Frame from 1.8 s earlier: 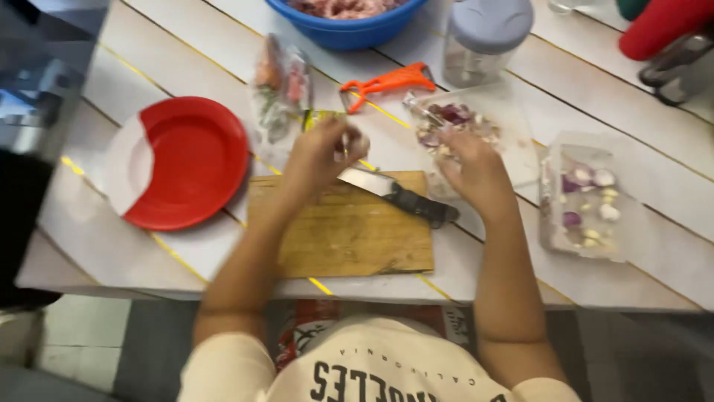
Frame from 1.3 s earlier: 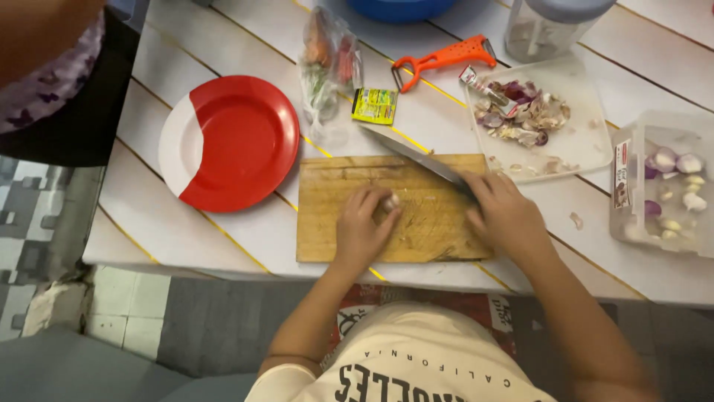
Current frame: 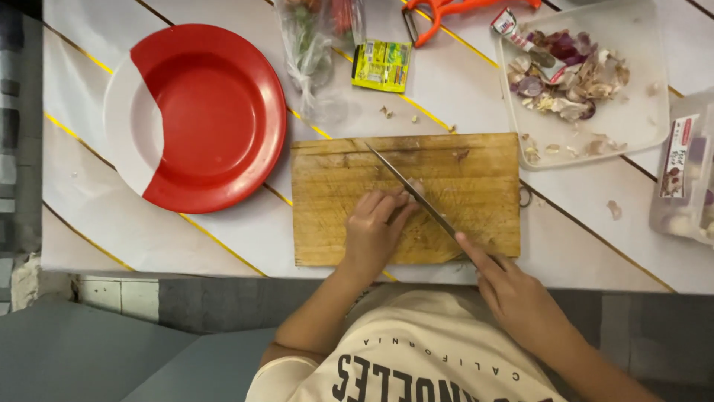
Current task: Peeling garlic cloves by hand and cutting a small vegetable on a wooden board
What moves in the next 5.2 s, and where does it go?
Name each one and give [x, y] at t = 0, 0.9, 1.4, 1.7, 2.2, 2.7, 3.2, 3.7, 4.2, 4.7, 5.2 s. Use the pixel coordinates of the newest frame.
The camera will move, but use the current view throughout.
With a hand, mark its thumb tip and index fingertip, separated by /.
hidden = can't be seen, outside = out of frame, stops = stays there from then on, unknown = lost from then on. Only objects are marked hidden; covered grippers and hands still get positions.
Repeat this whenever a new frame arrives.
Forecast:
kitchen knife with black handle: [433, 212] [461, 182] [469, 189] [469, 189] [469, 189] [469, 189] [469, 189] [469, 189] [491, 203] [467, 228] [464, 226]
left hand: [416, 203]/[405, 203] [415, 226]/[409, 216] [408, 234]/[403, 222] [409, 228]/[406, 216] [416, 245]/[404, 232] [400, 237]/[385, 208] [417, 229]/[420, 202] [404, 220]/[408, 193] [417, 215]/[420, 202] [417, 210]/[418, 202] [418, 208]/[418, 192]
right hand: [478, 280]/[462, 234] [469, 228]/[473, 199] [417, 208]/[414, 195] [434, 215]/[430, 196] [417, 274]/[405, 256] [483, 156]/[483, 143] outside [518, 246]/[541, 204] [509, 244]/[506, 205] [511, 289]/[496, 243] [506, 290]/[491, 244]

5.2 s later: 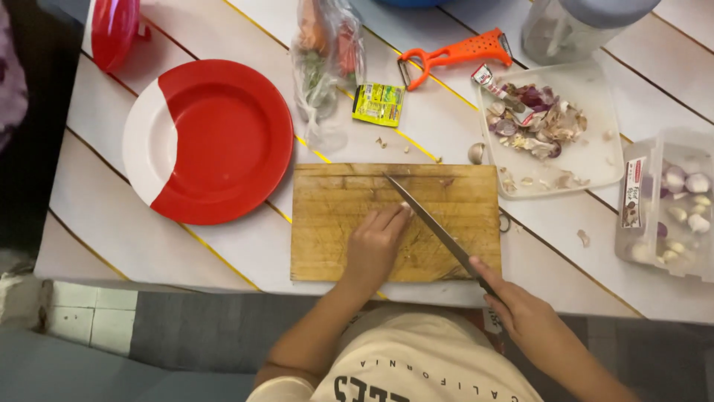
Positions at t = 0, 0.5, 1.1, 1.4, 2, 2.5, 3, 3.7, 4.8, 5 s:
kitchen knife with black handle: [450, 242] [434, 223] [428, 171] stops
pale garlic clove: [405, 207] [409, 211] [439, 240] [432, 236] [414, 234] [424, 163] [425, 181] [433, 185] stops
left hand: [408, 222]/[409, 208] [411, 221]/[411, 216] [447, 260]/[447, 256] [445, 256]/[444, 248] [416, 239]/[415, 225] [421, 162]/[425, 150] [425, 183]/[420, 170] [437, 195]/[431, 171] [435, 198]/[428, 178] [435, 199]/[429, 180]
right hand: [489, 303]/[474, 260] [463, 266]/[445, 229] [430, 248]/[430, 237] [438, 245]/[437, 234] [454, 228]/[455, 226] [566, 94]/[577, 99] [436, 199]/[436, 183] [446, 192]/[443, 188] stops

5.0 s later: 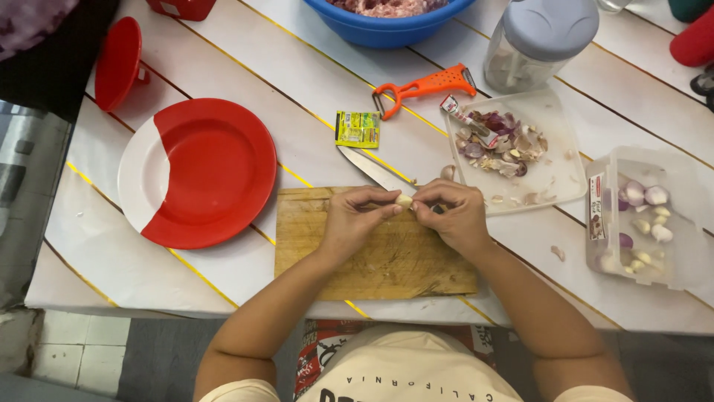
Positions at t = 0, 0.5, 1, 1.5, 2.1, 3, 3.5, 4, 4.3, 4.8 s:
left hand: [404, 210]/[398, 194] [405, 206]/[400, 187] [392, 202]/[396, 194] [397, 207]/[396, 195] [401, 206]/[399, 193] [395, 210]/[393, 205] [406, 210]/[401, 194] [392, 205]/[394, 201] stops
right hand: [412, 203]/[413, 203] [406, 205]/[410, 193] [402, 207]/[409, 196] [404, 211]/[407, 189] [404, 204]/[410, 189] [402, 212]/[403, 197] [408, 202]/[418, 175] [396, 209]/[396, 198] [399, 209]/[404, 194] [401, 208]/[409, 190]

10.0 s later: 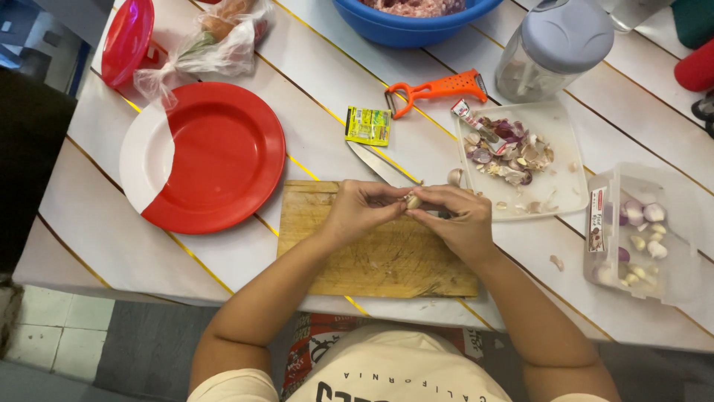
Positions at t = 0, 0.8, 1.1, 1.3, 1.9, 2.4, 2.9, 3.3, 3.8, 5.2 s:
pale garlic clove: [413, 202] [416, 196] [413, 197] [415, 198] [414, 186] [410, 194] [410, 197] [411, 195] [409, 198] [429, 182]
left hand: [409, 208]/[411, 190] [401, 195]/[408, 180] [412, 199]/[413, 186] [403, 191]/[404, 183] [408, 189]/[406, 178] [408, 193]/[406, 180] [408, 195]/[406, 184] [410, 197]/[408, 184] [406, 201]/[404, 190] [395, 182]/[392, 169]
right hand: [410, 209]/[417, 190] [413, 208]/[417, 180] [409, 207]/[414, 185] [415, 210]/[416, 188] [408, 201]/[414, 176] [405, 208]/[410, 188] [404, 209]/[413, 188] [406, 210]/[414, 190] [402, 210]/[411, 193] [430, 192]/[436, 170]

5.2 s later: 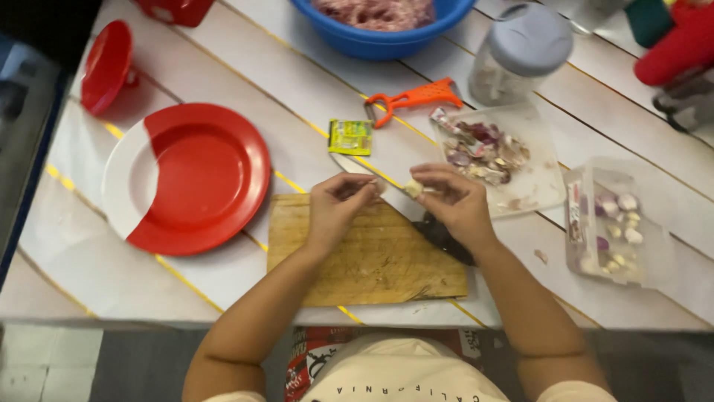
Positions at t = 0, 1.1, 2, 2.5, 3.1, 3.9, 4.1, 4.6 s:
kitchen knife with black handle: [406, 208] [406, 208] [406, 208] [406, 208] [421, 185] [405, 260] [403, 259] [383, 239]
unpeeled brownish garlic clove: hidden hidden hidden [448, 176] [372, 228] [362, 243] [360, 237] [359, 235]
left hand: [380, 190]/[376, 178] [520, 142]/[496, 152] [496, 145]/[525, 121] [448, 177]/[441, 161] [373, 229]/[369, 219] [369, 251]/[364, 243] [366, 248]/[362, 243] [363, 244]/[359, 237]
right hand: [415, 197]/[418, 176] [669, 189]/[658, 187] [679, 169]/[701, 153] [472, 229]/[470, 202] [453, 219]/[449, 201] [428, 294]/[408, 253] [432, 296]/[409, 256] [418, 275]/[389, 239]

